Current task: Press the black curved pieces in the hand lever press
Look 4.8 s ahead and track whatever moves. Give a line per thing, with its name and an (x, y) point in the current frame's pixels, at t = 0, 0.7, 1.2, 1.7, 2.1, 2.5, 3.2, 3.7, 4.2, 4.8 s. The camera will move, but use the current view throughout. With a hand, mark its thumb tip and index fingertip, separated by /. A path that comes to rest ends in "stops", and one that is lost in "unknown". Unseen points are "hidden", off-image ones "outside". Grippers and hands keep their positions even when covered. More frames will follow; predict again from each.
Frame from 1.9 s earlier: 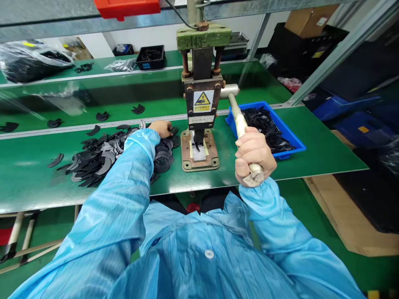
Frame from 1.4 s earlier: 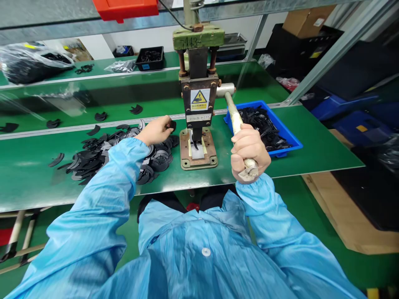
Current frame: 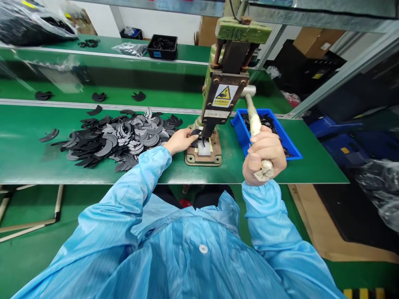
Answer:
tape-wrapped press lever: (255, 125) (256, 125) (256, 125) (256, 124) (256, 124) (256, 124) (318, 68) stops
black curved piece with clip: (203, 141) (203, 141) (203, 141) (203, 141) (203, 141) (203, 141) (203, 156) (210, 169) (219, 171) (215, 174)
black curved piece: (195, 133) (196, 135) (196, 134) (196, 135) (196, 135) (196, 137) (192, 160) (204, 172) (207, 172) (205, 175)
left hand: (199, 137)/(194, 140) (203, 137)/(194, 140) (203, 138)/(195, 139) (203, 138)/(196, 140) (203, 138)/(195, 140) (201, 137)/(194, 141) (199, 156)/(189, 163) (210, 167)/(199, 172) (218, 167)/(204, 173) (215, 169)/(202, 175)
right hand: (249, 154)/(253, 157) (250, 155)/(253, 158) (251, 156)/(254, 158) (250, 156)/(254, 158) (252, 156)/(253, 158) (254, 154)/(253, 158) (204, 165)/(206, 154) (206, 173)/(207, 168) (210, 174)/(211, 169) (210, 176)/(210, 173)

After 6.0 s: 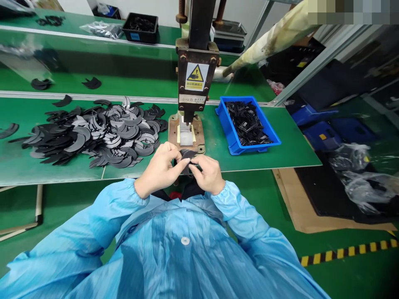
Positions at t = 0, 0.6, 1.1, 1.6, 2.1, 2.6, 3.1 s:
black curved piece with clip: (190, 158) (165, 139) (163, 73) stops
black curved piece: (186, 157) (164, 136) (163, 73) stops
left hand: (187, 160)/(179, 164) (170, 133)/(165, 140) (165, 86)/(164, 89) (171, 125)/(169, 127) (177, 155)/(172, 163) (177, 160)/(174, 165) (176, 159)/(173, 165)
right hand: (190, 166)/(190, 165) (205, 157)/(205, 150) (216, 149)/(214, 148) (219, 150)/(215, 152) (247, 135)/(253, 126) (241, 135)/(245, 131) (255, 124)/(254, 124)

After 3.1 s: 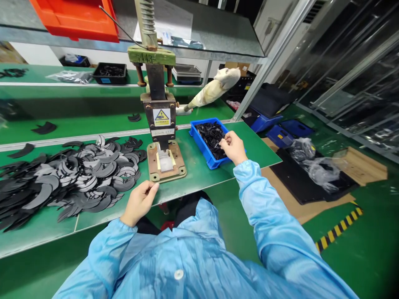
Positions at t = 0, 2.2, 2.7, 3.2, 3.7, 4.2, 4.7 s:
tape-wrapped press lever: (211, 91) (207, 113) (194, 134) stops
small black clip: (223, 143) (163, 154) stops
black curved piece: hidden hidden hidden (98, 136) (106, 133) (153, 159) (155, 160)
left hand: (157, 186)/(155, 193) (157, 157)/(162, 155) (158, 158)/(161, 155) (107, 137)/(93, 135) (109, 125)/(108, 129) (158, 156)/(151, 157) (161, 158)/(154, 160)
right hand: (219, 140)/(219, 140) (195, 117)/(203, 116) (192, 164)/(196, 165) stops

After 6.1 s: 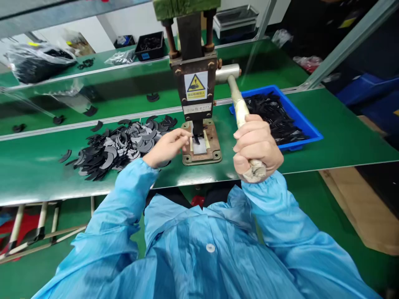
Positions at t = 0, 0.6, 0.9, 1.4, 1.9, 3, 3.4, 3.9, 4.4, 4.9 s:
tape-wrapped press lever: (243, 115) (238, 116) (237, 115) (236, 115) (237, 116) (236, 115) (236, 114) (235, 114) (251, 95) (280, 21)
small black clip: (198, 137) (198, 137) (198, 137) (198, 137) (198, 137) (198, 137) (198, 137) (198, 137) (195, 138) (187, 166)
black curved piece: (196, 139) (196, 139) (196, 139) (196, 139) (196, 139) (196, 139) (196, 139) (196, 139) (193, 138) (184, 168)
black curved piece: hidden (165, 159) (169, 159) (172, 155) (178, 148) (188, 133) (188, 136) (188, 136) (185, 138) (168, 171)
left hand: (189, 138)/(187, 138) (163, 165)/(160, 159) (166, 164)/(163, 158) (168, 158)/(171, 156) (181, 153)/(176, 154) (195, 135)/(185, 137) (194, 135)/(184, 139) (195, 136)/(187, 138) (192, 135)/(187, 140) (180, 164)/(174, 170)
right hand: (233, 158)/(238, 157) (230, 157)/(238, 156) (230, 157)/(238, 156) (230, 156)/(239, 156) (230, 157)/(237, 156) (233, 156)/(238, 156) (233, 156)/(238, 157) (236, 155)/(240, 156) (253, 115)/(265, 80) (187, 174)/(190, 163)

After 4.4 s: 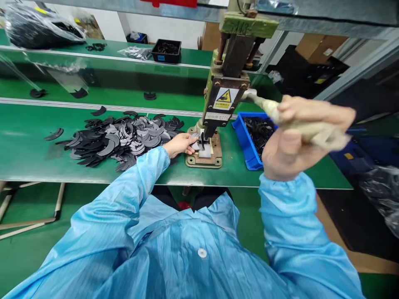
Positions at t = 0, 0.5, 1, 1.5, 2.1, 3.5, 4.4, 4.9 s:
tape-wrapped press lever: (284, 116) (312, 71) stops
small black clip: (204, 142) (201, 166) (209, 178) (202, 176) (205, 175) (174, 102) stops
black curved piece: (203, 141) (201, 166) (206, 176) (197, 175) (200, 173) (174, 104) stops
black curved piece: (195, 140) (190, 161) (196, 171) (190, 170) (197, 172) (174, 104) stops
left hand: (200, 139)/(195, 142) (198, 162)/(186, 167) (204, 171)/(192, 175) (199, 170)/(188, 173) (203, 169)/(194, 174) unknown
right hand: (292, 130)/(301, 109) (197, 172)/(200, 163) (197, 176)/(201, 175) (201, 180)/(199, 176) (207, 181)/(204, 176) (238, 166)/(230, 164) (264, 133)/(259, 128) (266, 134)/(268, 135)

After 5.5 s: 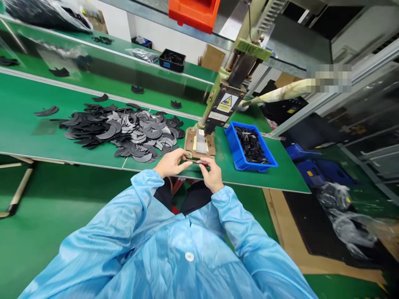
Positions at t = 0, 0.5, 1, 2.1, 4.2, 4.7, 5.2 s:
tape-wrapped press lever: (293, 90) (293, 90) (293, 90) (268, 121) (245, 129) (248, 130) (248, 130)
small black clip: (195, 161) (192, 163) (192, 162) (201, 141) stops
black curved piece: hidden hidden hidden hidden (172, 131) (197, 137) (198, 137)
left hand: (190, 163)/(188, 158) (191, 165)/(191, 163) (189, 160)/(189, 160) (198, 140)/(201, 141) (178, 133)/(171, 135) (202, 137)/(195, 138) (204, 140)/(199, 139)
right hand: (200, 164)/(200, 160) (196, 164)/(196, 159) (198, 165)/(198, 159) (272, 116)/(272, 131) (250, 142)/(245, 140) (247, 150)/(244, 156) (249, 149)/(245, 156)

